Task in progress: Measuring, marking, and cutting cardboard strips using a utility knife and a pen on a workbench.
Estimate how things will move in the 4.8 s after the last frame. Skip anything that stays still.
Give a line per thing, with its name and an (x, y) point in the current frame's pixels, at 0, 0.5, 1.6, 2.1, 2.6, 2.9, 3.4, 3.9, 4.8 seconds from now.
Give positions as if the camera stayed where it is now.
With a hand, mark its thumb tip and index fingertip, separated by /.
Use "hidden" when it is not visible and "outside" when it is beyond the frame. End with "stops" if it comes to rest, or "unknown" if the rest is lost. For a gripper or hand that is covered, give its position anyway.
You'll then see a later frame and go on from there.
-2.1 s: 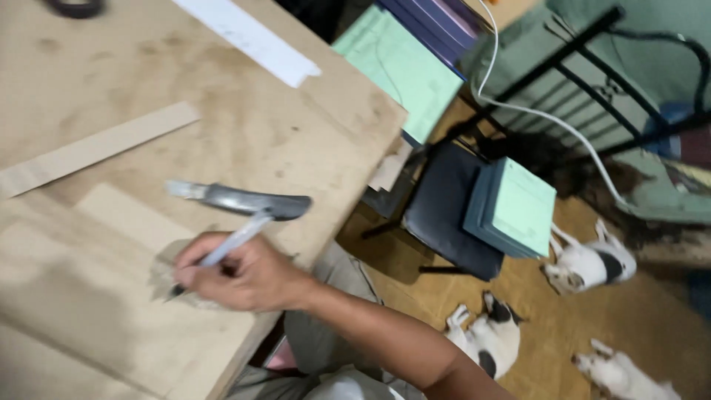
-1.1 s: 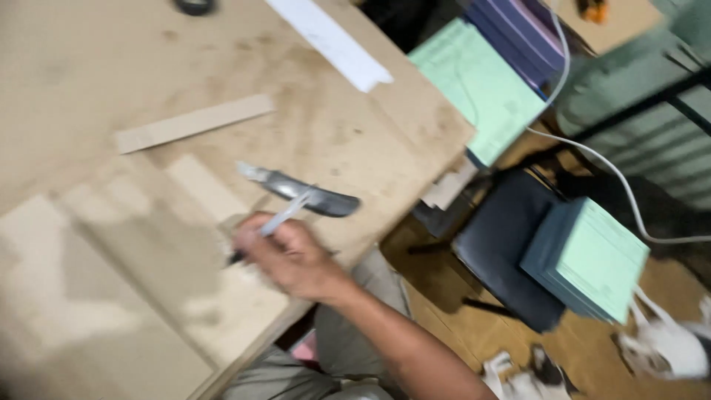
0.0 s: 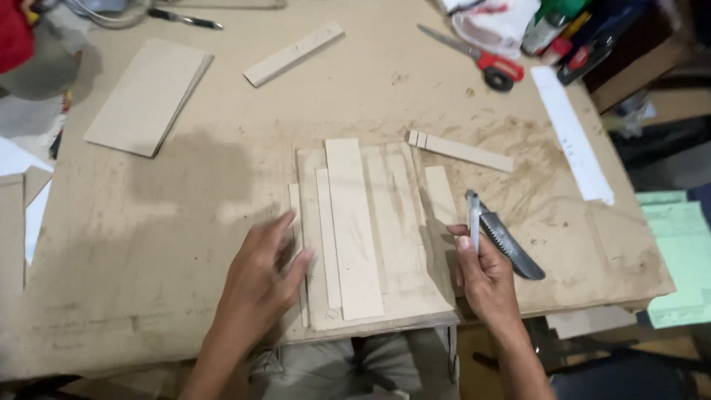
clear pen with black grip: (474, 231) (518, 233) (536, 223) stops
large stained cardboard board: (369, 236) (369, 236) (366, 234) (340, 248) (180, 301) (150, 297) (171, 284) stops
long cardboard strip: (354, 229) (354, 229) (351, 230) (322, 247) (148, 324) (125, 314) (136, 301) stops
shorter wide cardboard strip: (331, 239) (331, 239) (328, 239) (300, 255) (122, 339) (96, 333) hidden hidden hidden
stack of green printed forms: outside outside outside outside outside outside outside outside (634, 358)
left hand: (308, 249)/(293, 208) (299, 305)/(282, 257) (310, 291)/(305, 255) (255, 296)/(230, 254) (94, 349)/(75, 333) (60, 345)/(38, 328) (239, 317)/(234, 299) (350, 316)/(324, 273) (357, 323)/(333, 275)
right hand: (464, 239)/(448, 231) (514, 247)/(505, 240) (435, 260)/(441, 231) (406, 265)/(409, 233) (256, 306)/(256, 266) (343, 240)/(336, 230) (482, 153)/(476, 138) outside/(695, 318) unknown

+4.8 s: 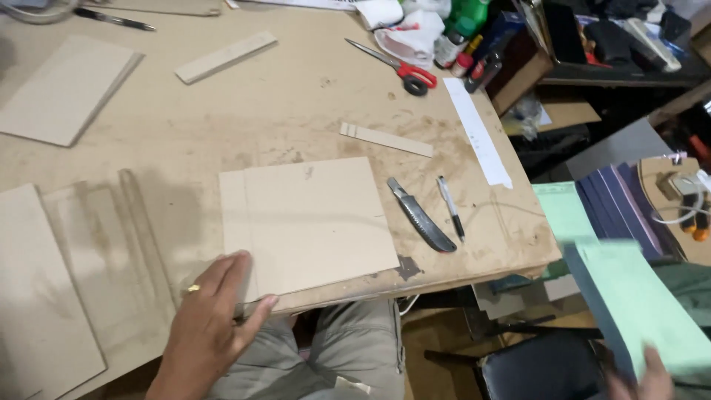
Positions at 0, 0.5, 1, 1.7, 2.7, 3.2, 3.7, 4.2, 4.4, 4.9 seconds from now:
clear pen with black grip: (451, 208) (451, 208) (451, 208) (451, 208) (451, 208) (451, 208) (451, 208) (475, 203) (464, 219) (424, 237)
narrow cardboard strip with pen marks: (387, 139) (387, 139) (387, 139) (387, 139) (389, 131) (306, 295) (110, 243) (187, 200) (204, 211) (231, 205)
stack of green printed forms: (539, 332) (498, 284) (328, 221) (321, 218) stops
left hand: (272, 304)/(248, 259) (257, 311)/(241, 275) (216, 261)/(212, 232) (218, 261)/(209, 231) (246, 269)/(243, 234) (260, 311)/(268, 278) (161, 253)/(163, 271) (211, 216)/(215, 205) (234, 233)/(233, 215) (243, 243)/(243, 220)

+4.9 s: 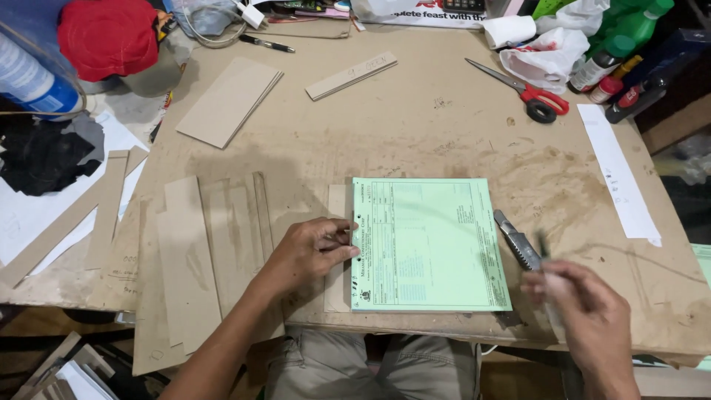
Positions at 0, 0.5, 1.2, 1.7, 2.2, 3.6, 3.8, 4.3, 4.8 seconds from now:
clear pen with black grip: (551, 284) (494, 231) (386, 233) (384, 234) (383, 234) (524, 231) (587, 250) (595, 263) (595, 263)
narrow cardboard strip with pen marks: (348, 213) (349, 217) (348, 221) (348, 214) (347, 214) (310, 211) (301, 220) (395, 235) (494, 263)
left hand: (357, 253)/(358, 229) (358, 256)/(359, 227) (356, 255)/(356, 223) (361, 255)/(357, 222) (362, 254)/(358, 223) (344, 258)/(352, 235) (336, 285)/(347, 275) (357, 279)/(379, 291) (341, 237)/(343, 222)
right hand: (553, 282)/(538, 268) (504, 249)/(501, 213) (399, 243)/(385, 237) (394, 242)/(383, 237) (396, 242)/(383, 237) (538, 246)/(526, 222) (601, 261)/(598, 244) (561, 267)/(594, 240) (499, 293)/(501, 253)

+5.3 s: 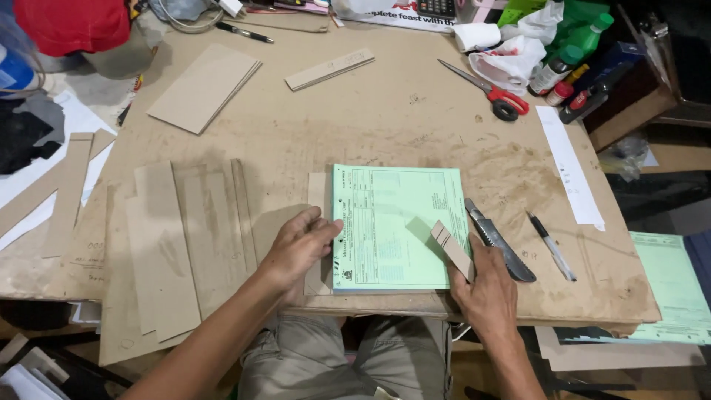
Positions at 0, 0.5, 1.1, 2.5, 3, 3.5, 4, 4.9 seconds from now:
narrow cardboard strip with pen marks: (454, 252) (456, 252) (488, 291) hidden hidden outside (460, 309) (428, 250)
stack of green printed forms: (400, 229) (404, 226) (411, 282) hidden hidden outside hidden hidden
left hand: (341, 223)/(315, 210) (357, 215)/(356, 204) (368, 291)/(365, 231) (362, 302)/(362, 265) (342, 305)/(340, 275) (343, 302)/(343, 279) (341, 324)/(348, 293) (174, 293)/(124, 264)
right hand: (456, 267)/(472, 234) (460, 269)/(475, 233) (474, 298)/(472, 279) unknown

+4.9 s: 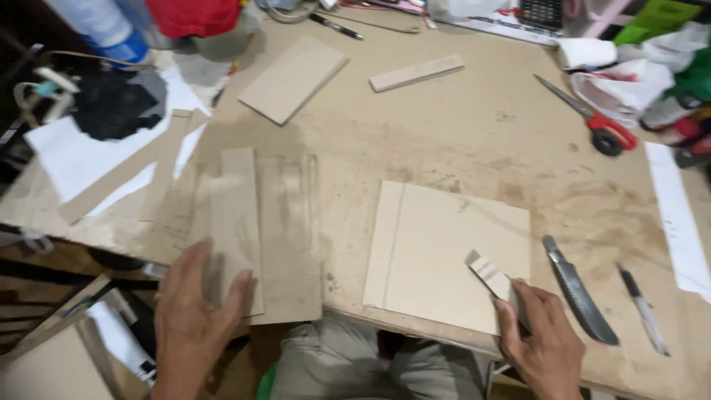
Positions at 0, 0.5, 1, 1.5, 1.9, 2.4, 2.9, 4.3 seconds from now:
narrow cardboard strip with pen marks: (494, 281) (495, 281) (530, 271) (479, 290) (479, 289) (486, 315) (514, 320) (486, 314)
large stained cardboard board: (250, 239) (250, 239) (435, 237) (454, 253) stops
long cardboard strip: (241, 231) (241, 230) (428, 227) (449, 246) (449, 246) (445, 248) (480, 256) (480, 266)
shorter wide cardboard strip: (217, 239) (215, 234) (406, 232) (425, 248) (425, 248) (422, 247) (457, 251) (487, 253)
left hand: (243, 277)/(205, 241) (223, 275)/(206, 259) (422, 276)/(374, 242) (426, 311)/(410, 264) (429, 305)/(411, 261) (433, 303)/(412, 262) (465, 302)/(448, 265) (450, 290)/(450, 284)
right hand: (502, 300)/(515, 282) (499, 298)/(512, 281) (528, 293)/(539, 272) (490, 311)/(479, 292) (481, 315)/(479, 291) (491, 315)/(479, 298) (520, 314)/(508, 297) (494, 332)/(480, 299)

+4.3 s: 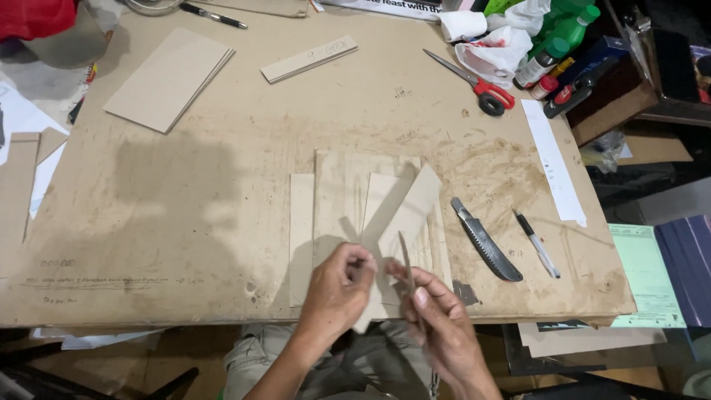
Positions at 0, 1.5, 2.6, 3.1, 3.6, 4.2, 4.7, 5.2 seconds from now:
narrow cardboard strip with pen marks: (411, 283) (438, 265) (438, 274) (446, 273) (446, 273) (446, 273) (446, 273) (465, 282)
long cardboard strip: (398, 239) (337, 229) (326, 224) (326, 216) stops
left hand: (373, 268)/(374, 263) (332, 258)/(320, 230) (325, 270)/(308, 243) (280, 254)/(271, 237) (278, 253)/(276, 245) (253, 272)/(256, 258) (416, 270)/(421, 250) (464, 271)/(465, 256)
right hand: (416, 299)/(402, 271) (444, 287)/(447, 253) (466, 275)/(468, 252) (518, 213)/(516, 207) (574, 238)/(564, 236) outside unknown

